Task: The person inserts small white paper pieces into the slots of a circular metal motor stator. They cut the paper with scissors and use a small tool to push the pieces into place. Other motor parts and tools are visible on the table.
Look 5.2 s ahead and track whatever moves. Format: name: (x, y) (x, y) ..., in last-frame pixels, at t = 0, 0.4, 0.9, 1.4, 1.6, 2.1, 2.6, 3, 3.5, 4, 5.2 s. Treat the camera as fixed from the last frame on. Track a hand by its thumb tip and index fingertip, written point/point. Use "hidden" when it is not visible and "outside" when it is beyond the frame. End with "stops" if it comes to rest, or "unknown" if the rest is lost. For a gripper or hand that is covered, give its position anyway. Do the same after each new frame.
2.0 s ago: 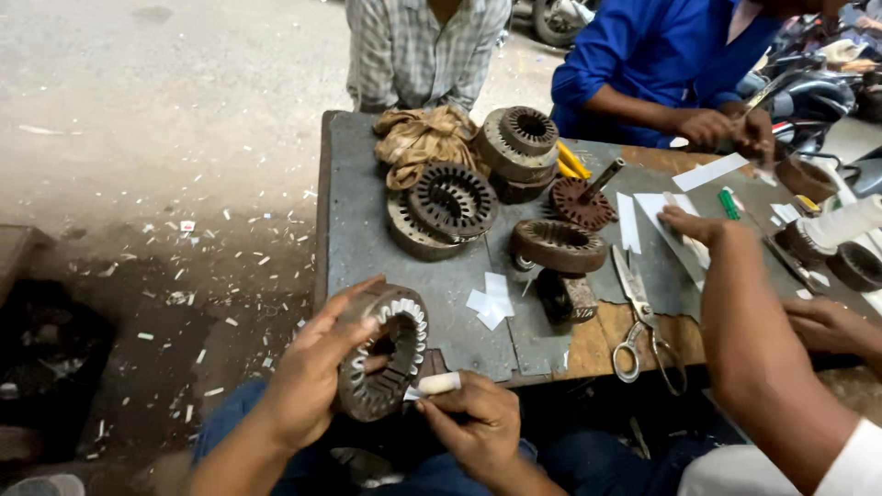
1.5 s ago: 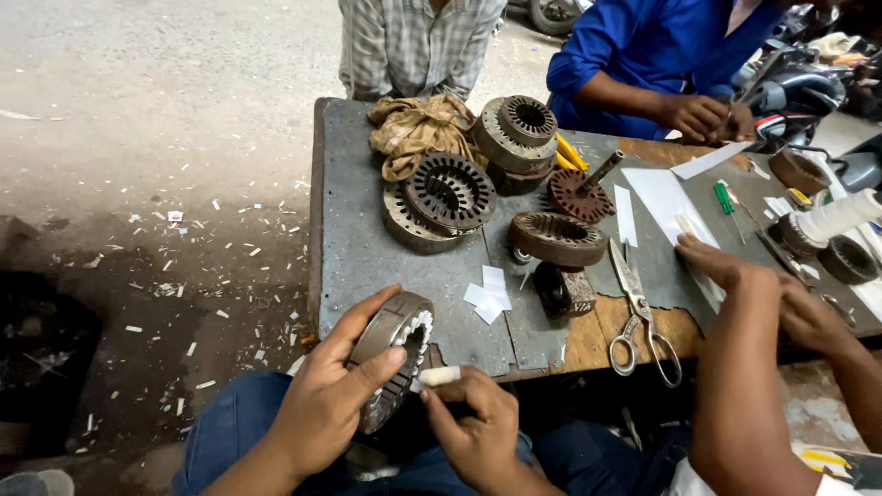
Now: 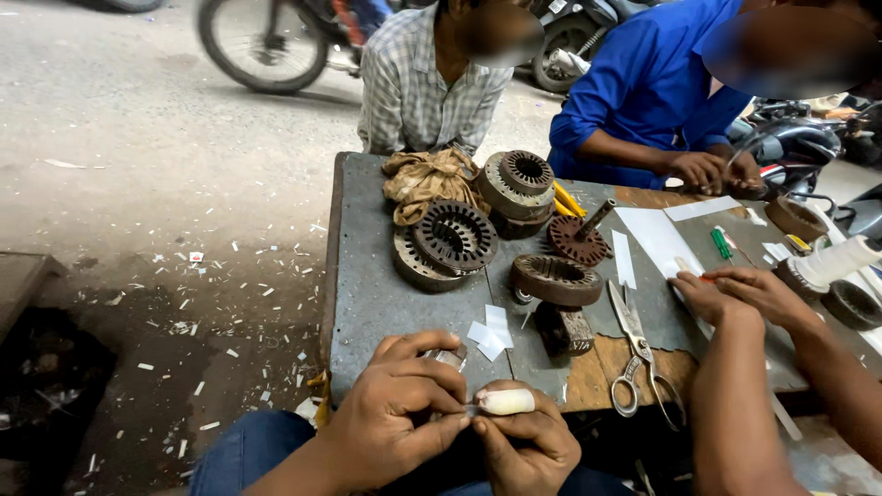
metal stator with white paper slot liners: (438, 366) (390, 376) (386, 387) (393, 386) (400, 387) (437, 372) (455, 376) (450, 371) (450, 385) (375, 400) (403, 397)
small white paper piece: (470, 409) (426, 411) (413, 411) (412, 416) (414, 419) hidden hidden hidden hidden hidden hidden
small white paper piece: (491, 347) (491, 347) (491, 347) (491, 347) (491, 347) (486, 372) (506, 394) (503, 398) (483, 398) (405, 437) hidden
left hand: (462, 428)/(456, 416) (399, 374)/(402, 311) (388, 385)/(395, 321) (400, 390)/(404, 325) (408, 391)/(410, 328) (448, 406)/(452, 346) (481, 410)/(481, 381) (476, 417)/(474, 392) (467, 391)/(455, 352) (375, 379)/(385, 330) (419, 402)/(418, 347)
right hand: (476, 420)/(493, 419) (439, 417)/(454, 419) (413, 417)/(428, 420) (413, 434)/(427, 409) (414, 430)/(425, 411) (467, 424)/(492, 383) (514, 402)/(507, 393) (501, 418)/(500, 402) (486, 415)/(491, 416) (418, 446)/(432, 448) (445, 405)/(469, 364)

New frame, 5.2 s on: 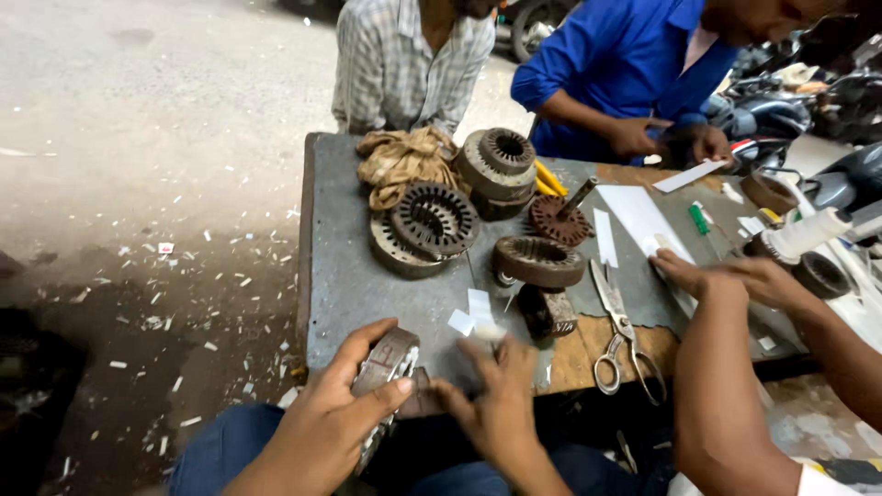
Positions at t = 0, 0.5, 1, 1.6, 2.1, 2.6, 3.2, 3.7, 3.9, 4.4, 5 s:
metal stator with white paper slot liners: (386, 383) (416, 371) (422, 337) (425, 340) (425, 337) (425, 337) (379, 376) (351, 398) (353, 395) (356, 398) (386, 382)
small white paper piece: (462, 322) (482, 383) (478, 395) (479, 400) (467, 393) (464, 384) (419, 417) (387, 422) (375, 423) (374, 425) hidden
left hand: (402, 388)/(400, 331) (427, 386)/(461, 366) (462, 409)/(464, 390) (463, 410)/(464, 392) (455, 408)/(446, 403) (454, 400)/(446, 393) (390, 352)/(392, 307) (344, 397)/(348, 328) (353, 404)/(351, 331) (360, 406)/(360, 331) (396, 391)/(387, 327)
right hand: (432, 386)/(454, 344) (487, 386)/(487, 372) (468, 412)/(477, 391) (477, 414)/(485, 400) (464, 413)/(475, 399) (462, 394)/(473, 392) (429, 423)/(444, 422) (394, 423)/(410, 429) (378, 428)/(391, 428) (382, 438)/(391, 414) (451, 376)/(486, 331)

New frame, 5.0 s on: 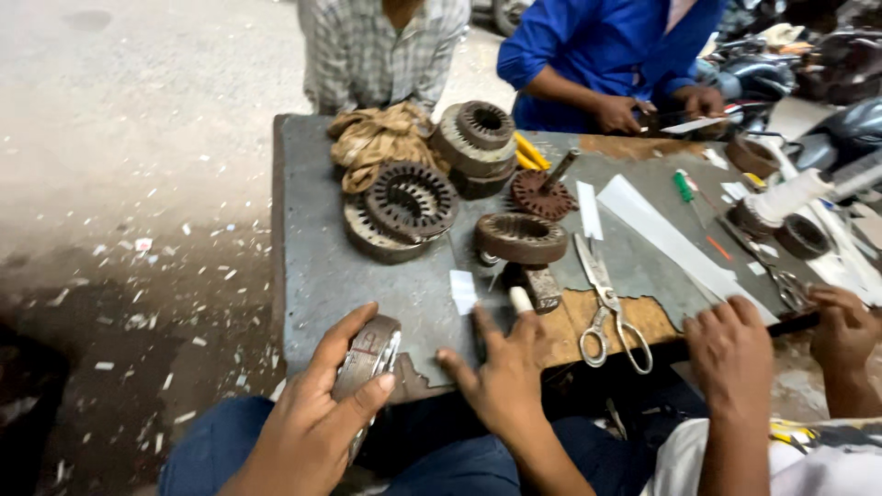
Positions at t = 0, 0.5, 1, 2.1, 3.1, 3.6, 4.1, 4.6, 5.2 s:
metal stator with white paper slot liners: (369, 372) hidden hidden (372, 347) (387, 352) (406, 352) (342, 380) (326, 406) (337, 401)
small white paper piece: (466, 303) (454, 308) (435, 383) (414, 399) (422, 391) (424, 398) (382, 431) (371, 428) (373, 435)
left hand: (380, 380)/(369, 315) (411, 359)/(430, 317) (410, 398)/(425, 371) (361, 388)/(387, 381) (377, 401)/(406, 382) (419, 406)/(411, 395) (335, 373)/(339, 316) (326, 433)/(307, 348) (347, 437)/(328, 347)
right hand: (440, 362)/(474, 315) (427, 394)/(458, 327) (473, 370)/(455, 349) (450, 416)/(451, 388) (460, 406)/(460, 393) (446, 404)/(455, 398) (393, 438)/(412, 439) (382, 427)/(397, 428) (380, 446)/(385, 421)

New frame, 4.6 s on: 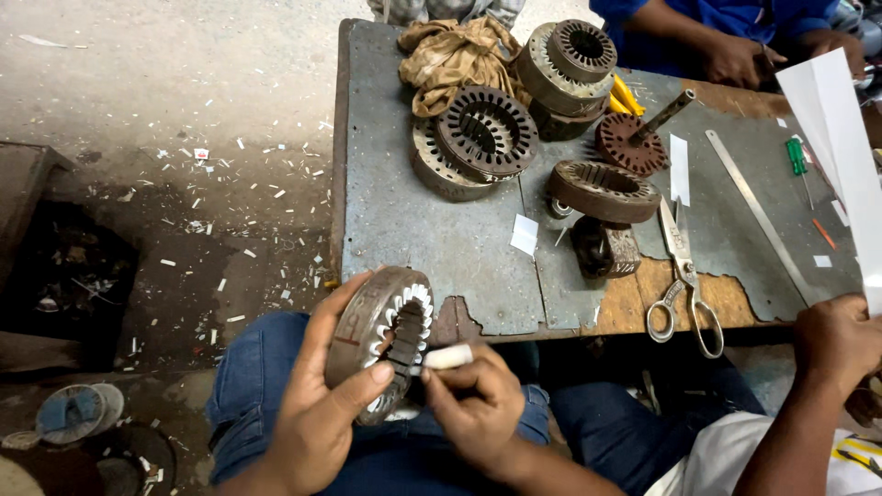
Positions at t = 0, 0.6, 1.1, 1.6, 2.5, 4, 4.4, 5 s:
metal stator with white paper slot liners: (382, 343) (392, 341) (414, 329) (458, 298) (489, 269) hidden (434, 298) (365, 341)
small white paper piece: (524, 240) (524, 240) (524, 240) (527, 249) (527, 313) hidden (492, 324) (412, 383)
left hand: (379, 370)/(368, 282) (401, 378)/(389, 285) (434, 365)/(417, 279) (471, 346)/(497, 302) (536, 342)/(557, 328) unknown
right hand: (426, 373)/(441, 377) (422, 390)/(430, 367) (499, 312)/(524, 274) (492, 332)/(543, 264) (547, 311)/(527, 311) outside (601, 305)/(611, 297) (424, 384)/(445, 386)

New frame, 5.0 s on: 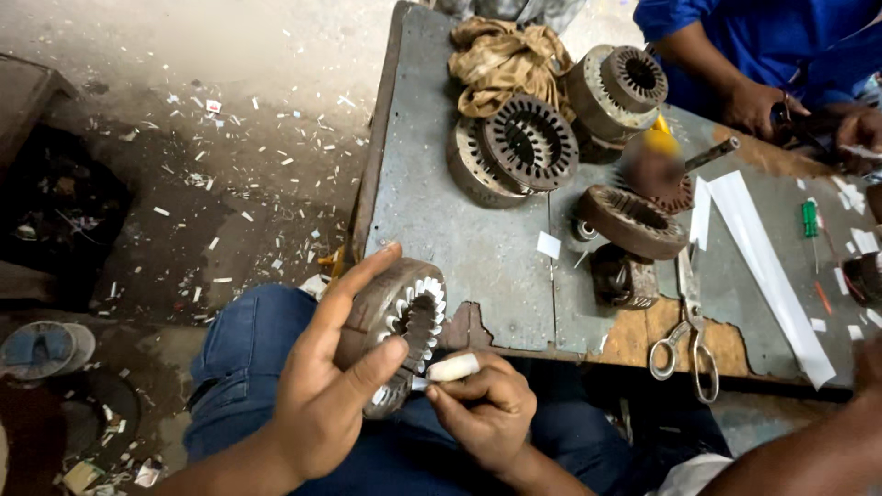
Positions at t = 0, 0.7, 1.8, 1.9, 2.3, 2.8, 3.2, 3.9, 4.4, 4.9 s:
metal stator with white paper slot liners: (393, 335) (409, 342) (486, 320) (523, 283) (549, 220) (534, 204) stops
white paper strip: (700, 214) (700, 214) (700, 214) (700, 214) (700, 214) (700, 214) (700, 214) (720, 235) (618, 332) (589, 342)
small white paper piece: (549, 245) (549, 245) (546, 252) (539, 271) (512, 351) (528, 330) (488, 313) (439, 337) (516, 341) (503, 318)
left hand: (395, 349)/(393, 259) (411, 373)/(396, 282) (490, 335)/(488, 272) (522, 300)/(523, 242) (552, 215)/(557, 172) (533, 185)/(551, 145) (493, 312)/(495, 298) (455, 339)/(440, 327) (535, 367)/(537, 351) (509, 338)/(508, 324)
right hand: (433, 387)/(454, 392) (427, 409)/(441, 381) (520, 306)/(579, 259) (511, 317)/(571, 267) (537, 366)/(554, 359) (564, 337)/(576, 331) (577, 351)/(589, 336) (717, 246)/(722, 263) (604, 367)/(568, 337) (662, 381)/(676, 375)

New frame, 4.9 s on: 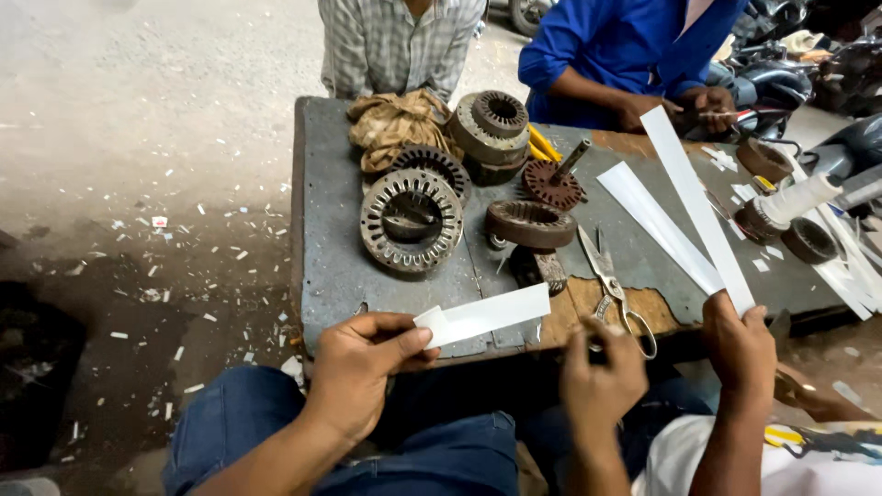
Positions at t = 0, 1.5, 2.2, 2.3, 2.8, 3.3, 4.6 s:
large steel scissors: (611, 289) (437, 396) (435, 395) (435, 395) (434, 400) (521, 327) (511, 345)
white paper strip: (489, 314) (465, 310) (459, 310) (458, 311) (497, 263) (497, 263) (464, 326)
small white paper piece: (430, 324) (423, 322) (425, 323) (425, 324) (423, 327) (462, 366) (432, 338)
small white paper piece: hidden hidden hidden hidden (424, 340) (433, 337) (391, 283)
right hand: (574, 329)/(583, 319) (421, 451)/(426, 447) (414, 445)/(428, 443) (412, 443)/(428, 443) (406, 446)/(427, 450) (471, 373)/(468, 372) (457, 390)/(466, 389)

